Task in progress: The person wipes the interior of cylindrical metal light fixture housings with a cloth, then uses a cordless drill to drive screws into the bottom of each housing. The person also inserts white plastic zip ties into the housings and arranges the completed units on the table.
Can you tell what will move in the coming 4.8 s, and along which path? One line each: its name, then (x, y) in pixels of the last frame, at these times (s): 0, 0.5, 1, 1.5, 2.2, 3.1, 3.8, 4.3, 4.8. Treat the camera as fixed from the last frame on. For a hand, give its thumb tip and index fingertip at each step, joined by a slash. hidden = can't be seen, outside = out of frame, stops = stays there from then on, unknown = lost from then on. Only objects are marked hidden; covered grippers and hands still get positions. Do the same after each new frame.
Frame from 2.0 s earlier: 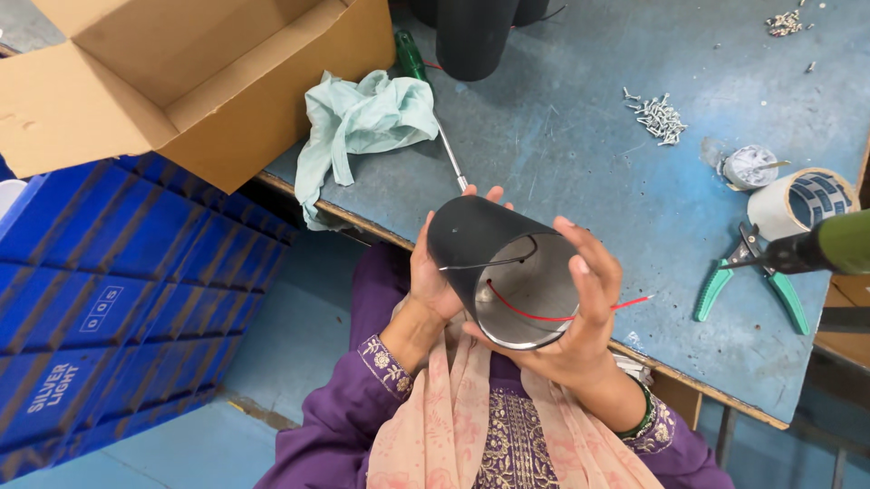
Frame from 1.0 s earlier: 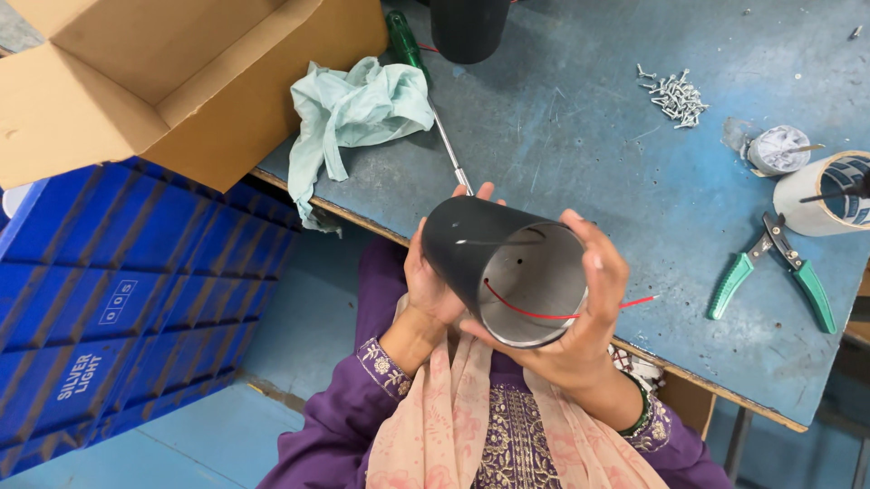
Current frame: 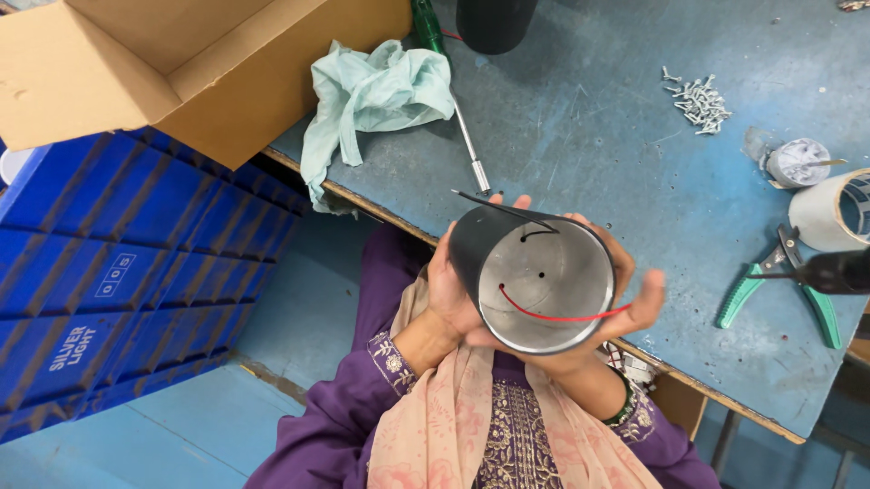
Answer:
black cylindrical light housing: (533, 278) (545, 284) (541, 287) (545, 284) (629, 256) (578, 237) (561, 241) (572, 243) (579, 244)
left hand: (458, 217)/(506, 194) (465, 218)/(514, 198) (459, 221)/(508, 200) (447, 221)/(510, 202) (534, 211)/(566, 202) (502, 194)/(518, 176) (673, 87)/(690, 83) (647, 106)/(647, 97) (558, 113)/(569, 107)
right hand: (475, 307)/(646, 277) (483, 341)/(660, 275) (484, 346)/(638, 277) (491, 339)/(639, 271) (589, 290)/(734, 242) (540, 295)/(670, 214) (642, 290)/(648, 279) (643, 292)/(644, 284) (635, 292)/(642, 283)

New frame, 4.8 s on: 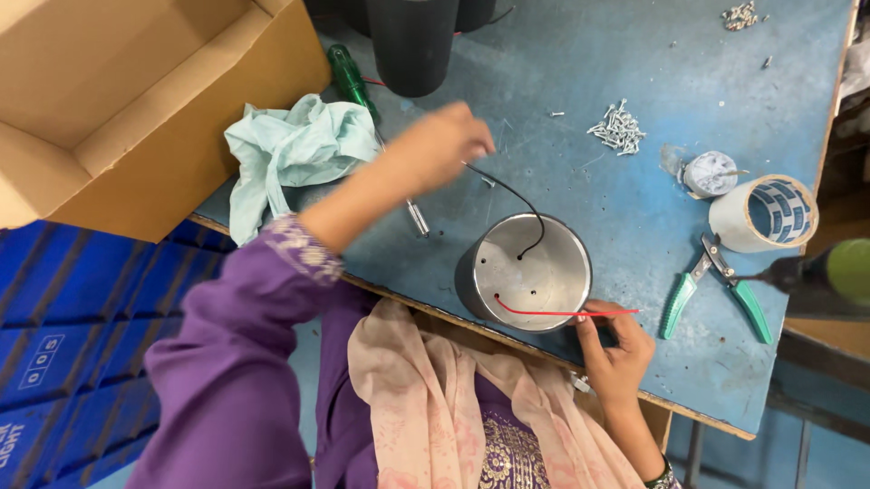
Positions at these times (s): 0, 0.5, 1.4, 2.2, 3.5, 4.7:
black cylindrical light housing: (525, 273) (545, 294) (543, 296) (540, 283) (523, 268) (541, 285)
left hand: (484, 152)/(493, 146) (537, 314)/(542, 301) (552, 302)/(552, 296) (538, 295)/(537, 288) (551, 106)/(569, 87) (522, 275)/(524, 271)
right hand: (583, 314)/(588, 304) (589, 328)/(594, 316) (586, 331)/(589, 314) (572, 327)/(580, 316) (566, 310)/(571, 301) (559, 320)/(569, 310)

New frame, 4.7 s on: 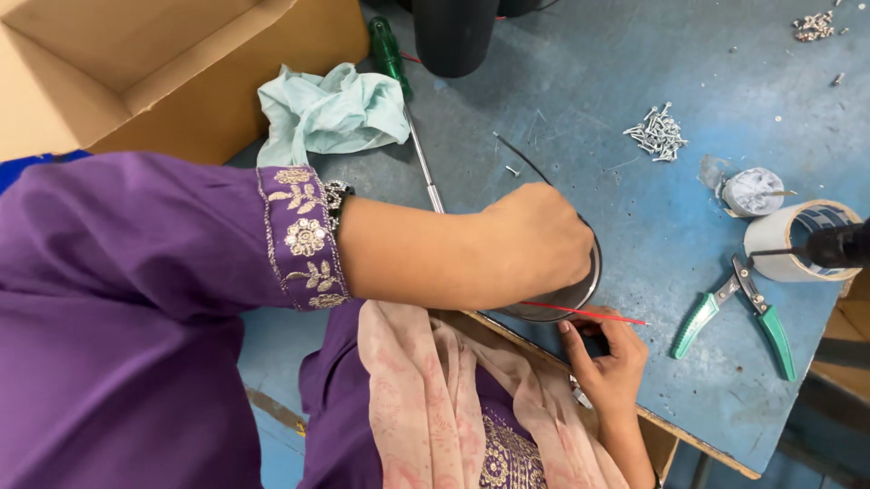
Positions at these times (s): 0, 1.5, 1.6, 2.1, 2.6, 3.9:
black cylindrical light housing: (546, 278) (546, 276) (547, 276) (534, 276) (535, 261) (534, 267)
green electric screwdriver: (837, 246) (837, 246) (837, 246) (837, 246) (751, 222) (586, 156)
left hand: (530, 267)/(533, 264) (527, 269)/(537, 259) (525, 268)/(540, 257) (515, 301)/(544, 248) (545, 338)/(521, 201) (551, 330)/(509, 186)
right hand: (565, 322)/(577, 313) (564, 323)/(577, 312) (564, 322)/(579, 313) outside outside (616, 227)/(576, 166)

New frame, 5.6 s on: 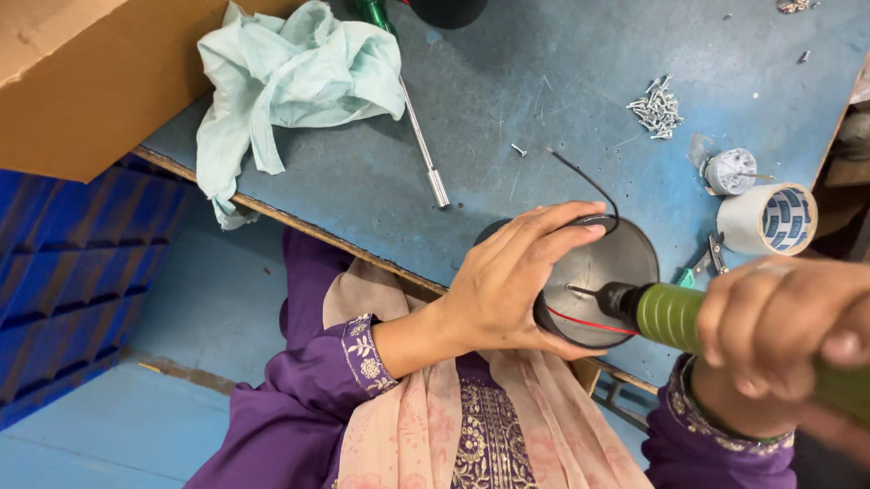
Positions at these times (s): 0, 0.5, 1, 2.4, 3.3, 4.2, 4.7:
black cylindrical light housing: (585, 280) (592, 286) (594, 289) (528, 225) (541, 272) outside outside
black cylindrical light housing: (447, 12) (447, 12) (447, 12) (447, 12) (447, 12) (447, 12) outside
green electric screwdriver: (741, 333) (758, 318) (863, 331) outside stops
left hand: (604, 342)/(593, 224) (600, 345)/(595, 228) (593, 347)/(594, 237) (417, 261)/(426, 233) (418, 255)/(424, 239) (435, 222)/(429, 217) (457, 228)/(448, 222)
right hand: outside/(835, 348) outside/(830, 301) outside (494, 268)/(574, 193) (519, 310)/(639, 255) outside outside

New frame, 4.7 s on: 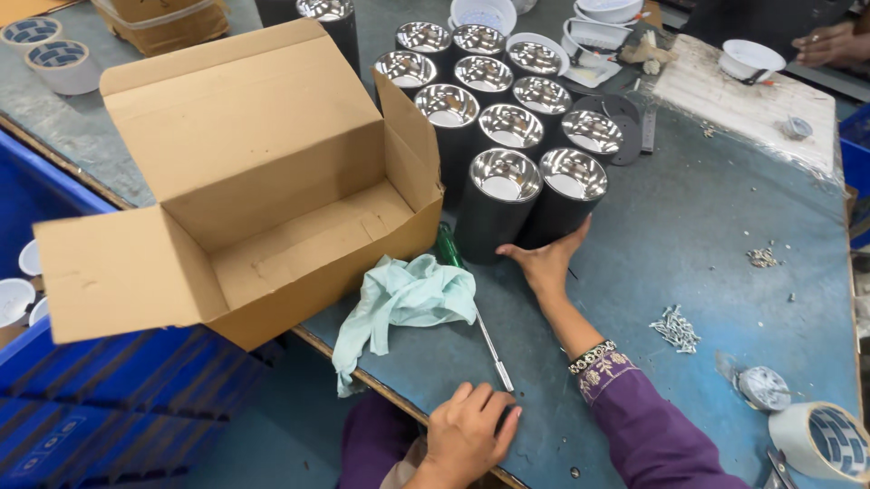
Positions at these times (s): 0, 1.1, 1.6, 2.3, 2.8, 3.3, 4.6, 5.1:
black cylindrical light housing: (560, 198) (572, 161) stops
black cylindrical light housing: (496, 204) (492, 136) stops
open cardboard box: (292, 217) (292, 217) (292, 217) (292, 217) (292, 217) (292, 217) (292, 217) (321, 202)
left hand: (516, 412)/(509, 405) (518, 407)/(507, 402) (515, 406)/(506, 411) (508, 412)/(499, 420) (505, 415)/(497, 419) (511, 403)/(495, 412) (348, 452)/(352, 439) unknown
right hand: (496, 246)/(590, 213) (453, 191)/(519, 144) (542, 408)/(547, 360) outside outside outside (325, 307)/(322, 258) (342, 276)/(341, 269)

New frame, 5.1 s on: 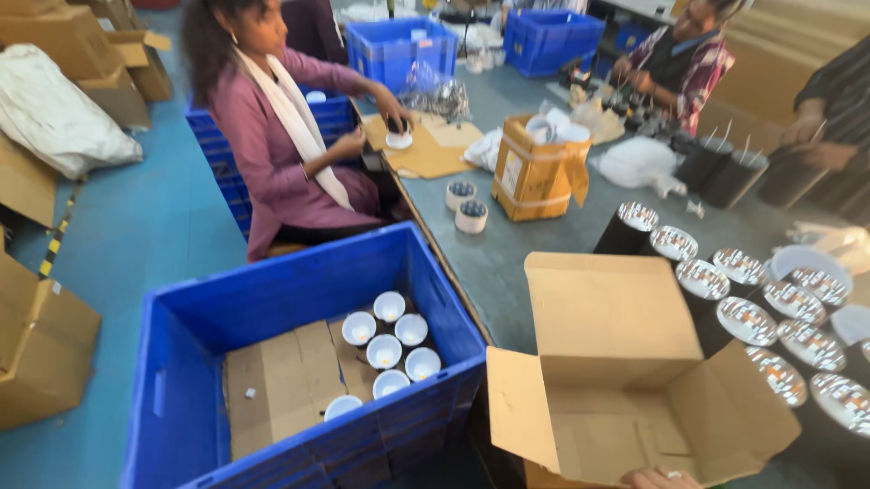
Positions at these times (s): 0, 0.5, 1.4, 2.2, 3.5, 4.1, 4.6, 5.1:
open cardboard box: (625, 401) (718, 321) (422, 369) (302, 364) outside outside outside hidden
right hand: (617, 471)/(621, 466) (663, 402)/(672, 401) (475, 476)/(467, 469) (362, 419)/(353, 413) outside outside outside outside

